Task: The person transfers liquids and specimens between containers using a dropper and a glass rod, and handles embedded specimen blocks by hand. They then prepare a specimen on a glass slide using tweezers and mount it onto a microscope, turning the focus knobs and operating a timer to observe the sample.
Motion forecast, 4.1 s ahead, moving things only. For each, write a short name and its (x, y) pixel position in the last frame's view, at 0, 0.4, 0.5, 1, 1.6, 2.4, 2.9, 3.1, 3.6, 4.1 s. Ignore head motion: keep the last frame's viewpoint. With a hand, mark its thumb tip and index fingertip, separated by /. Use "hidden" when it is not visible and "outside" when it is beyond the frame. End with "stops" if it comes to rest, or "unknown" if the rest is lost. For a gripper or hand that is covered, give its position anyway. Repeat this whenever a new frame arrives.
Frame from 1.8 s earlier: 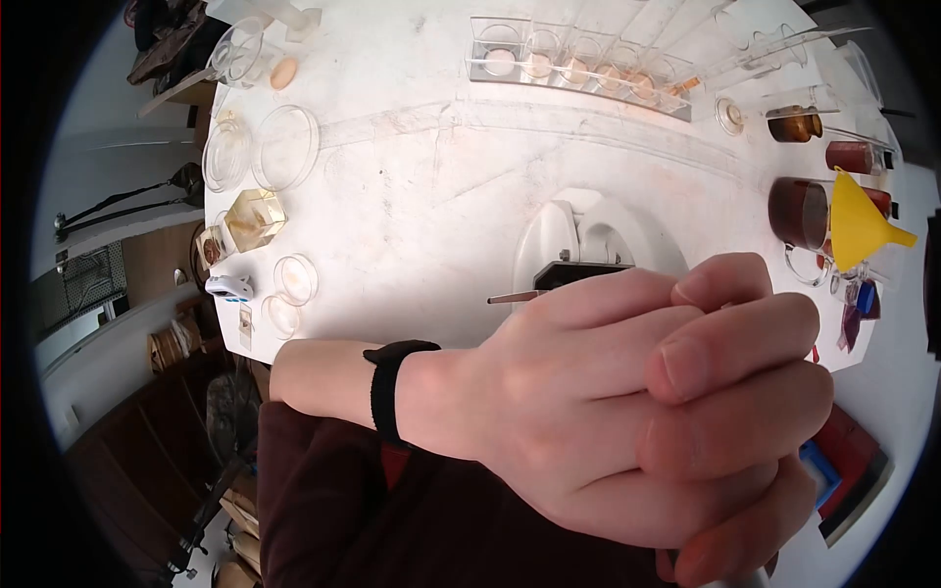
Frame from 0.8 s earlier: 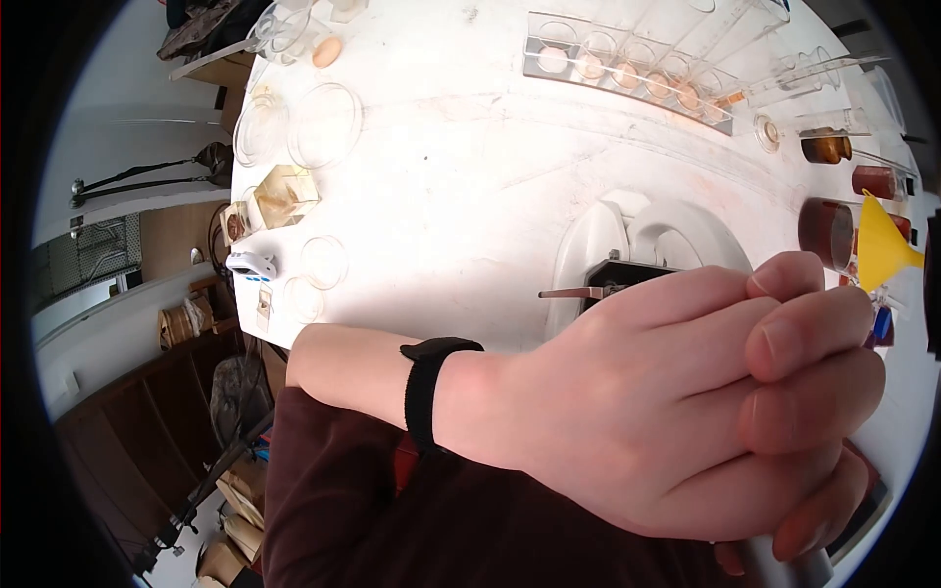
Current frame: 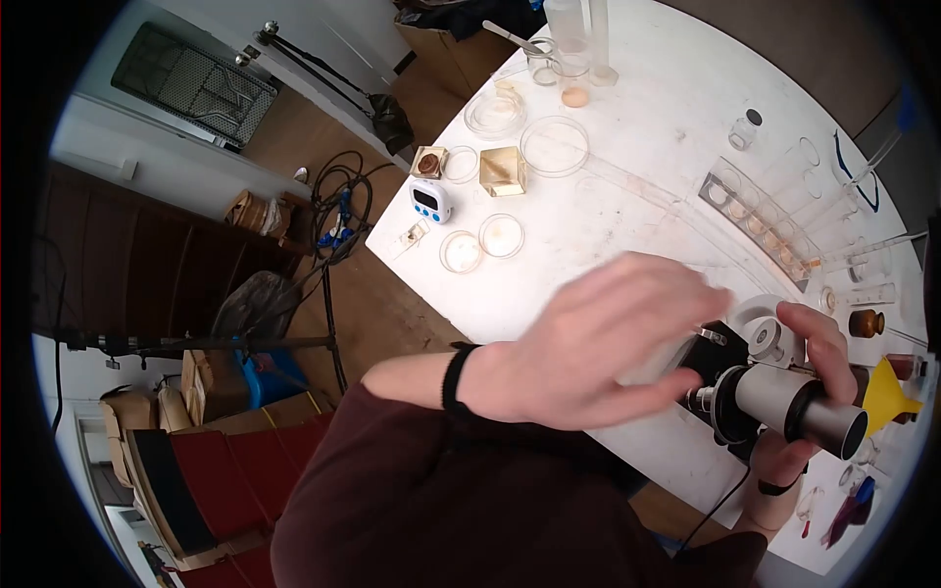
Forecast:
glass microscope slide: (410, 238) (410, 238) (410, 238) (409, 245) (396, 255) (530, 334) (558, 371) (560, 385) (593, 411) (597, 412)
square coverslip with specimen residue: (416, 234) (416, 234) (416, 234) (413, 241) (402, 248) (541, 337) (572, 374) (576, 388) (606, 411) (624, 412)
clear square coverslip: hidden hidden hidden hidden hidden (525, 333) (556, 370) (558, 383) (589, 408) (595, 409)
small brown specimen fragment: (412, 235) (412, 235) (412, 235) (409, 242) (399, 251) (533, 335) (567, 375) (569, 388) (600, 410) (617, 410)
left hand: (676, 362)/(702, 303) (400, 266)/(383, 242) (398, 264)/(379, 239) (393, 268)/(386, 259) (377, 271)/(375, 261) (486, 342)/(484, 316) (512, 374)/(512, 345) (516, 389)/(515, 360) (544, 420)/(541, 387) (546, 420)/(548, 385)
right hand: (803, 470)/(824, 330) (802, 474)/(811, 338) (805, 473)/(812, 340) (812, 467)/(832, 338) (815, 473)/(835, 340) (797, 486)/(814, 343) (633, 552)/(653, 520) (621, 456)/(617, 452) (621, 442)/(609, 436) (629, 441)/(617, 437)

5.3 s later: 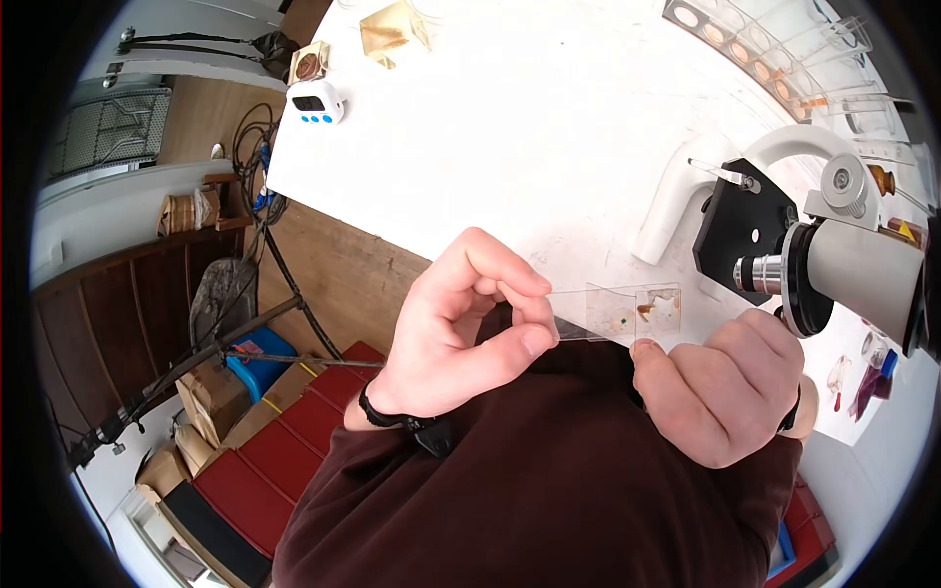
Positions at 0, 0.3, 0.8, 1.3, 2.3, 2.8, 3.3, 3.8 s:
glass microscope slide: (615, 313) (566, 303) (544, 341) (562, 338) (568, 332) (567, 335) (560, 339) (549, 346)
square coverslip with specimen residue: (657, 312) (617, 307) (595, 352) (612, 350) (618, 337) (614, 339) (608, 342) (589, 347)
clear square coverslip: (612, 313) (569, 303) (547, 342) (564, 340) (572, 333) (564, 336) (341, 210) (339, 161)
small brown specimen fragment: (645, 312) (604, 306) (583, 348) (602, 345) (610, 334) (607, 335) (602, 337) (582, 343)
left hand: (540, 339)/(532, 292) (494, 326)/(482, 278) (467, 352)/(461, 302) (490, 355)/(487, 303) (548, 378)/(543, 271) (542, 371)/(533, 299) (359, 246)/(325, 198) (341, 184)/(322, 157)
right hand: (665, 353)/(652, 350) (645, 376)/(661, 387) (605, 371)/(617, 300) (606, 362)/(618, 309) (616, 363)/(628, 308) (614, 364)/(621, 308) (614, 366)/(620, 313) (597, 368)/(597, 324)

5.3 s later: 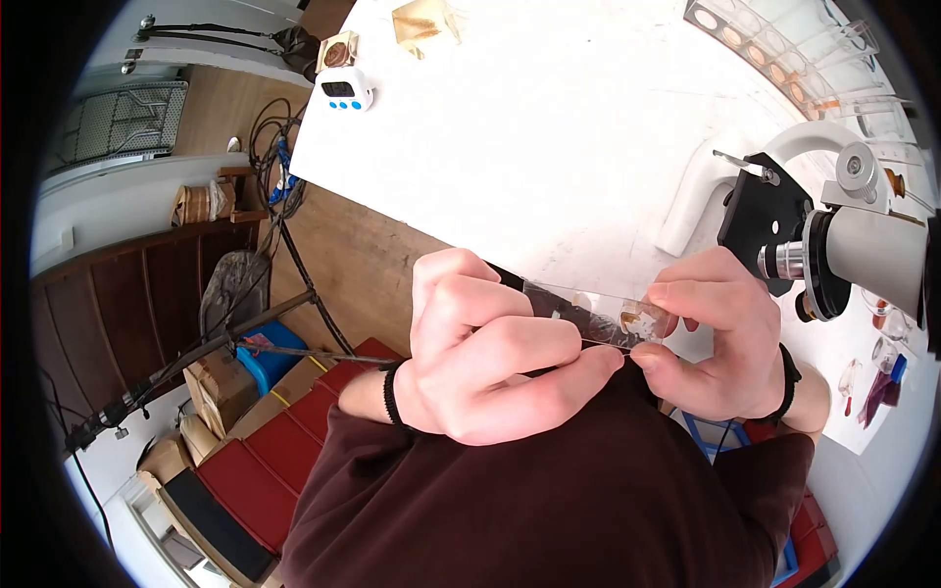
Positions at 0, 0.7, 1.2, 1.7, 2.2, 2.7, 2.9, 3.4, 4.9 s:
glass microscope slide: (595, 313) (590, 298) (594, 297) (700, 256) (760, 230) (761, 211) stops
square coverslip with specimen residue: (641, 323) (603, 313) (583, 301) (634, 251) (676, 223) (694, 228) (688, 226) (688, 215) (681, 225)
small brown specimen fragment: (628, 318) (598, 313) (619, 287) (638, 263) (675, 236) (693, 240) (687, 239) (686, 228) (680, 237)
left hand: (577, 366)/(604, 360) (572, 341)/(543, 334) (551, 330)/(519, 316) (606, 270)/(585, 251) (646, 229)/(635, 225) (664, 231)/(659, 223) (659, 231)/(654, 223) (646, 220)/(649, 217) (646, 227)/(641, 225)
right hand: (637, 351)/(653, 292) (644, 341)/(664, 279) (640, 336)/(661, 275) (736, 359)/(769, 323) (778, 288)/(799, 258) (782, 272)/(804, 235) (790, 291)/(819, 256) (769, 301)/(794, 272) (788, 302)/(847, 267)

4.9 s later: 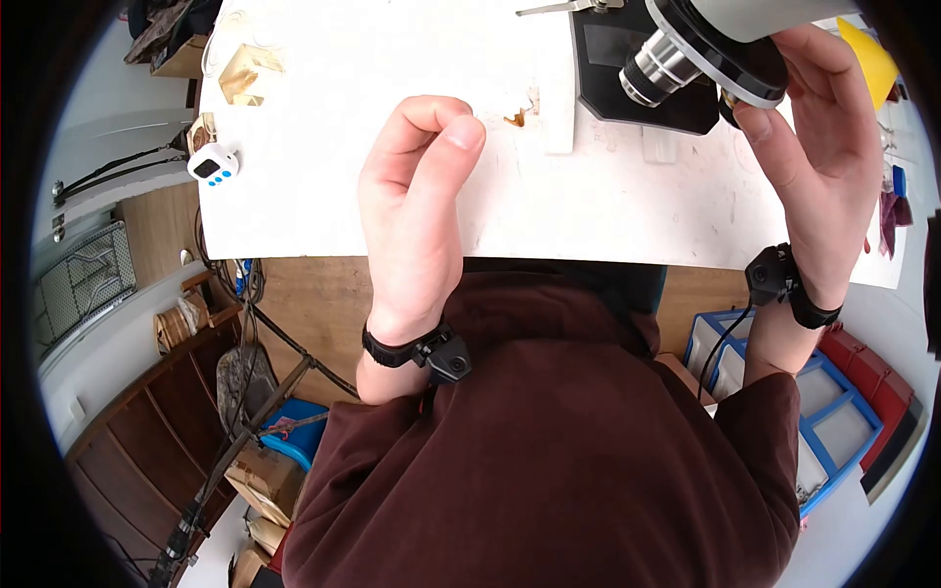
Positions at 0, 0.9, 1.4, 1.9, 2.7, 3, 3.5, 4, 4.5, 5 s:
square coverslip with specimen residue: (510, 106) (515, 108) (507, 109) (522, 113) (571, 126) (542, 110) (596, 304) (572, 273) (565, 269) (565, 268)
small brown specimen fragment: (518, 119) (520, 120) (512, 122) (527, 125) (576, 141) (544, 121) (586, 288) (559, 255) (551, 257) (552, 252)
left hand: (462, 130)/(465, 132) (469, 129)/(467, 132) (461, 132)/(459, 135) (473, 133)/(473, 135) (527, 142)/(527, 150) (511, 140)/(496, 134) (522, 310)/(536, 332) (486, 299)/(523, 310) (483, 300)/(521, 309) (524, 347)/(446, 206)
right hand: (703, 117)/(755, 29) (699, 135)/(727, 72) (678, 141)/(717, 74) (685, 140)/(717, 73) (724, 184)/(743, 132) (725, 185)/(740, 136) (628, 323)/(626, 250) (575, 320)/(620, 248) (571, 306)/(596, 250) (566, 305)/(600, 240)

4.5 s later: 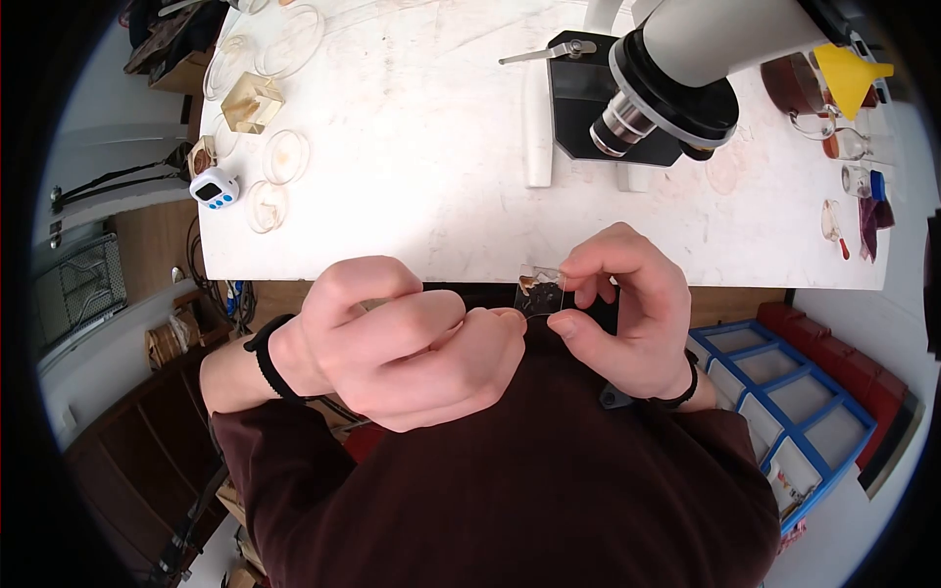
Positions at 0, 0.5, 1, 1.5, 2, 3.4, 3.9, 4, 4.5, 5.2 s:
square coverslip with specimen residue: (540, 293) (539, 292) (495, 312) (364, 297) (225, 299) (227, 281) (304, 255) (325, 249) (467, 214) (546, 173)
curved metal tweezers: hidden hidden hidden outside outside hidden (281, 15) (399, 36) (752, 274) (676, 256)
small brown specimen fragment: (528, 282) (528, 278) (487, 303) (352, 284) (216, 297) (218, 279) (290, 249) (311, 242) (450, 201) (534, 163)
left hand: (469, 320)/(501, 328) (505, 361)/(436, 242) (480, 364)/(421, 275) (381, 347)/(311, 279) (232, 325)/(205, 301) (222, 307)/(203, 274) (245, 286)/(289, 194) (279, 224)/(304, 151) (435, 238)/(386, 180) (510, 189)/(500, 143)
right hand: (547, 325)/(568, 276) (541, 324)/(568, 267) (507, 341)/(522, 288) (465, 345)/(473, 230) (91, 111)/(117, 72) unknown

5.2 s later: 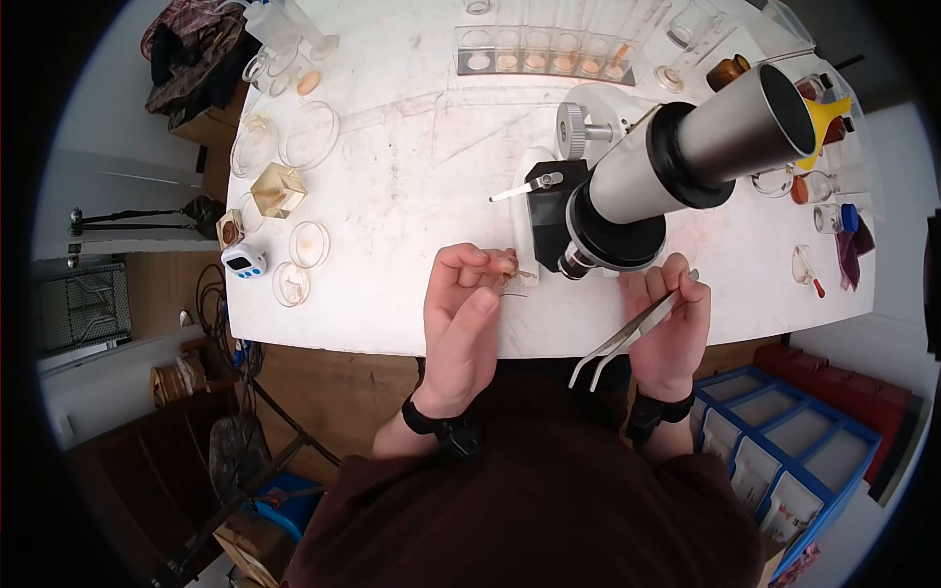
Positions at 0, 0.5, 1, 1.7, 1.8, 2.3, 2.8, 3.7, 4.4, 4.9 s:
square coverslip with specimen residue: (515, 282) (495, 318) (536, 352) (536, 336) (535, 337) (542, 346) (541, 346) (540, 346) (539, 335) (509, 318)
curved metal tweezers: (635, 329) (666, 336) (657, 348) (661, 365) (672, 338) (651, 357) (649, 352) (637, 360) (656, 334) (695, 295)
small brown specimen fragment: (506, 275) (484, 311) (526, 350) (527, 333) (526, 333) (533, 343) (532, 342) (532, 341) (567, 314) hidden
left hand: (487, 298)/(482, 258) (487, 357)/(440, 299) (536, 393)/(484, 346) (539, 377)/(489, 328) (539, 378)/(488, 329) (543, 387)/(494, 335) unknown
right hand: (688, 271)/(675, 290) (709, 285)/(691, 301) (722, 323)/(703, 318) (725, 370)/(711, 345) (734, 353)/(716, 341) (712, 380)/(703, 348) (698, 372)/(703, 339) (676, 381)/(698, 354) (697, 359)/(715, 344) (696, 300)/(707, 293)

